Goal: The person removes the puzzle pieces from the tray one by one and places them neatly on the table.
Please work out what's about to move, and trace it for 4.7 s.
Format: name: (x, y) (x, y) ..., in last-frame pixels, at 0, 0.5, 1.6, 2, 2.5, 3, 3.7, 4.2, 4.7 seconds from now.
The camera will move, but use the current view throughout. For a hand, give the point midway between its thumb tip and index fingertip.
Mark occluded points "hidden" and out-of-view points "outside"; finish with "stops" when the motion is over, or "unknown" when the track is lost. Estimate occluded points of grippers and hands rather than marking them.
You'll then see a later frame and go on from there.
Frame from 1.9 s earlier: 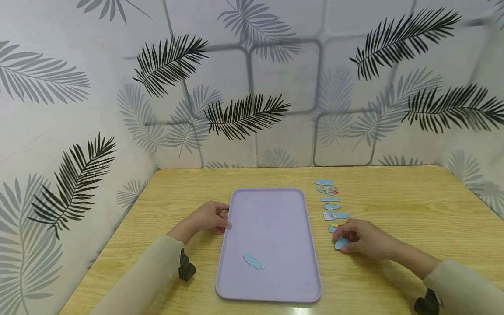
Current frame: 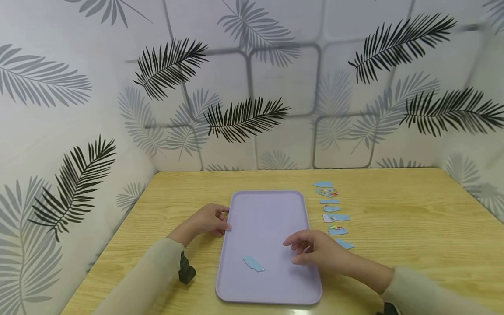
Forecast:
light blue elongated puzzle piece: (254, 263) (254, 263) (252, 268) (252, 274) (255, 268) (285, 256) (324, 255) (341, 257) (344, 260)
right hand: (287, 245) (263, 253) (255, 262) (257, 263) (262, 257) (289, 246) (323, 246) (338, 249) (341, 251)

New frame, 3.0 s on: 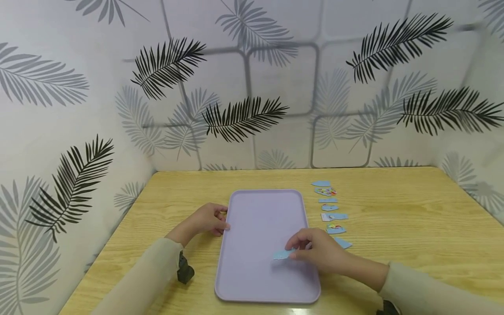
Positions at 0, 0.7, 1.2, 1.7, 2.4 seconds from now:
light blue elongated puzzle piece: (283, 255) (323, 254) (339, 256) (342, 259) (342, 259)
right hand: (287, 246) (321, 245) (337, 248) (339, 250) (340, 251)

